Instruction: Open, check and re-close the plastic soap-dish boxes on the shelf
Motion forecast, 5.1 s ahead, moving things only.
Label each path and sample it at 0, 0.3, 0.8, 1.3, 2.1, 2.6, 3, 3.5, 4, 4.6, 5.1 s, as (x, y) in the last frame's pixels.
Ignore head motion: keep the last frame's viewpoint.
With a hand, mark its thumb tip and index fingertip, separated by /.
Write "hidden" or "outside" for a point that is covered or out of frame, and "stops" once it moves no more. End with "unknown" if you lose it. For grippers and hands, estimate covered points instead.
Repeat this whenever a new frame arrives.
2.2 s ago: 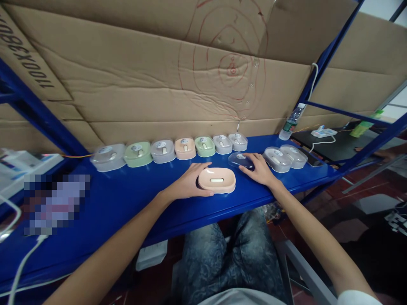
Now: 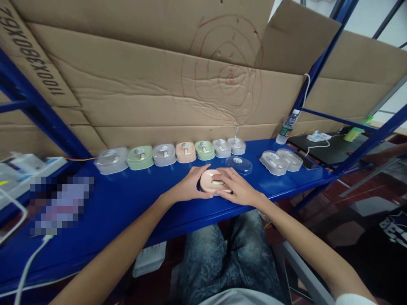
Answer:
peach soap-dish tray: (212, 180) (214, 181) (220, 181) (218, 181) (217, 181) (218, 181) (253, 163) (256, 165) stops
clear oval lid: (238, 164) (238, 164) (238, 163) (218, 176) (217, 178) (218, 178) (253, 161) (257, 162) stops
grey soap-dish tray: (237, 146) (237, 146) (237, 146) (237, 146) (237, 146) (237, 146) (237, 146) (234, 145) (241, 137) (211, 182) (213, 182)
clear oval lid: (237, 143) (237, 143) (237, 143) (237, 143) (237, 143) (237, 143) (237, 143) (234, 142) (242, 134) (211, 179) (225, 165)
left hand: (213, 197)/(212, 164) (214, 197)/(214, 168) (214, 195)/(213, 166) (214, 195)/(211, 162) (214, 195)/(213, 165) (214, 194)/(213, 163) (215, 195)/(213, 164) (215, 194)/(214, 166) (214, 185)/(212, 165) (212, 193)/(213, 162) (212, 196)/(209, 157)
right hand: (217, 194)/(211, 180) (218, 193)/(212, 176) (238, 172)/(236, 159) (224, 188)/(216, 173) (222, 192)/(213, 177) (220, 192)/(218, 173) (252, 170)/(257, 160) (233, 153)/(236, 140) (242, 137)/(245, 132) (219, 196)/(207, 177) (226, 170)/(226, 157)

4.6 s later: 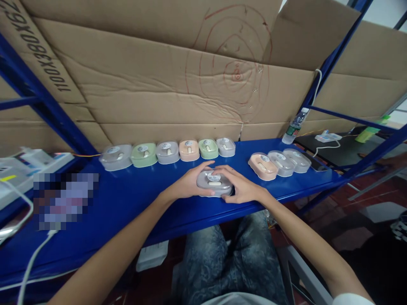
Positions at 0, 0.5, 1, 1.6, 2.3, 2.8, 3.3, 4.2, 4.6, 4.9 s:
grey soap-dish tray: (214, 182) (216, 182) (213, 182) (214, 179) (213, 177) (211, 181) (211, 179) (214, 181) (223, 167) (232, 158)
cream soap-dish base: hidden (217, 194) (214, 194) hidden hidden hidden hidden (217, 191) (216, 184) (214, 184)
clear oval lid: (214, 179) (229, 165) stops
left hand: (215, 194)/(217, 161) (215, 196)/(212, 156) (210, 195)/(215, 169) (212, 194)/(213, 165) (211, 178)/(214, 159) unknown
right hand: (222, 197)/(210, 177) (230, 170)/(230, 156) (232, 172)/(231, 161) (220, 196)/(216, 172) (219, 194)/(214, 176) (220, 193)/(216, 179) (221, 192)/(215, 178) (220, 191)/(216, 175) (234, 171)/(230, 165) (236, 168)/(236, 159)

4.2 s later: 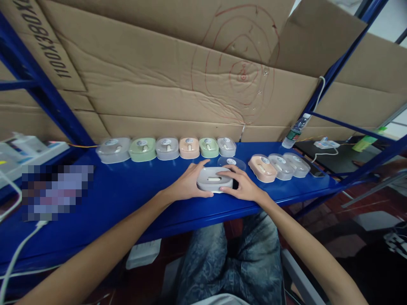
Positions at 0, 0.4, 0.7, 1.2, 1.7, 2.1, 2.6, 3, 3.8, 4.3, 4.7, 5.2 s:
grey soap-dish tray: (214, 180) (225, 166) (234, 158) (232, 162) (223, 173) (218, 179) (219, 181) (218, 182) (216, 181) (216, 182) (216, 182) (223, 177)
cream soap-dish base: (216, 191) (215, 183) (213, 183) (214, 183) (216, 187) (217, 189) (218, 193) (218, 195) hidden hidden hidden hidden
clear oval lid: (231, 164) (231, 164) (231, 164) (231, 164) (231, 164) (231, 164) (231, 163) (235, 165) (216, 178) (215, 178) (216, 178) (223, 173)
right hand: (220, 191)/(216, 174) (235, 171)/(230, 165) (236, 168)/(237, 159) (231, 175)/(235, 158) (228, 185)/(227, 168) (223, 194)/(219, 180) (235, 171)/(234, 160) (236, 170)/(237, 160) (216, 193)/(211, 175) (215, 193)/(211, 175) (214, 189)/(215, 171) (222, 192)/(223, 166)

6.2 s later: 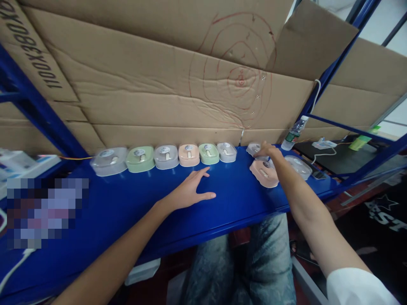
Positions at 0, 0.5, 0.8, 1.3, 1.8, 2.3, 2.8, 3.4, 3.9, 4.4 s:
grey soap-dish tray: (256, 150) (268, 151) (271, 149) (278, 153) stops
clear oval lid: (256, 147) (268, 148) (271, 147) (278, 150) stops
grey soap-dish tray: (226, 152) (226, 152) (226, 152) (226, 153) (226, 177) (220, 195) (218, 192) (216, 189) (235, 170) (223, 182)
clear oval lid: (226, 149) (226, 149) (226, 149) (227, 149) (227, 174) (220, 191) (232, 171) (236, 174) stops
left hand: (215, 195)/(212, 169) (215, 193)/(212, 171) (214, 192)/(212, 172) (214, 192)/(212, 174) (214, 192)/(211, 169) (218, 210)/(216, 168) unknown
right hand: (253, 157)/(263, 146) (265, 154)/(273, 148) (267, 152)/(278, 148) (226, 155)/(229, 141) (225, 188)/(226, 172) (222, 201)/(220, 180) (232, 179)/(234, 166) (215, 201)/(211, 182) (245, 164)/(236, 170) (224, 185)/(222, 175)

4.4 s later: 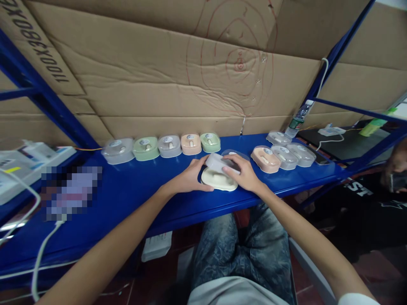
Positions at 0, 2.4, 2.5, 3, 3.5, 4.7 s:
grey soap-dish tray: (222, 165) (230, 169) (217, 171) (216, 167) (219, 170) (215, 172)
clear oval lid: (237, 155) (237, 155) (235, 155) (232, 154) (219, 165) (215, 169)
left hand: (214, 190)/(213, 156) (216, 180)/(215, 161) (218, 185)/(216, 160) (214, 181)/(209, 153) (214, 184)/(208, 151) (213, 185)/(209, 154)
right hand: (223, 169)/(222, 160) (180, 162)/(172, 154) (214, 157)/(206, 150) (233, 164)/(230, 150) (223, 173)/(215, 155) (217, 186)/(211, 163)

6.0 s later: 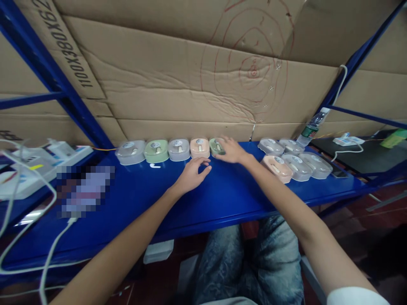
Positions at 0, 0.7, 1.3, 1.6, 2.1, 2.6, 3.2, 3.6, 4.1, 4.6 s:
green soap-dish tray: hidden (225, 182) (229, 182) (228, 179) (225, 179) (232, 164) (235, 160) (224, 177) (223, 180) (227, 180)
cream soap-dish base: hidden hidden (230, 194) (229, 191) (228, 187) (226, 183) (227, 182) (227, 185) (228, 188) (228, 191)
clear oval lid: hidden (227, 180) (238, 155) (241, 158) (241, 158) (241, 158) (241, 158) (241, 158) (241, 158) (237, 159)
left hand: (212, 167)/(212, 163) (226, 198)/(226, 163) (222, 199)/(224, 162) (221, 195)/(221, 161) stops

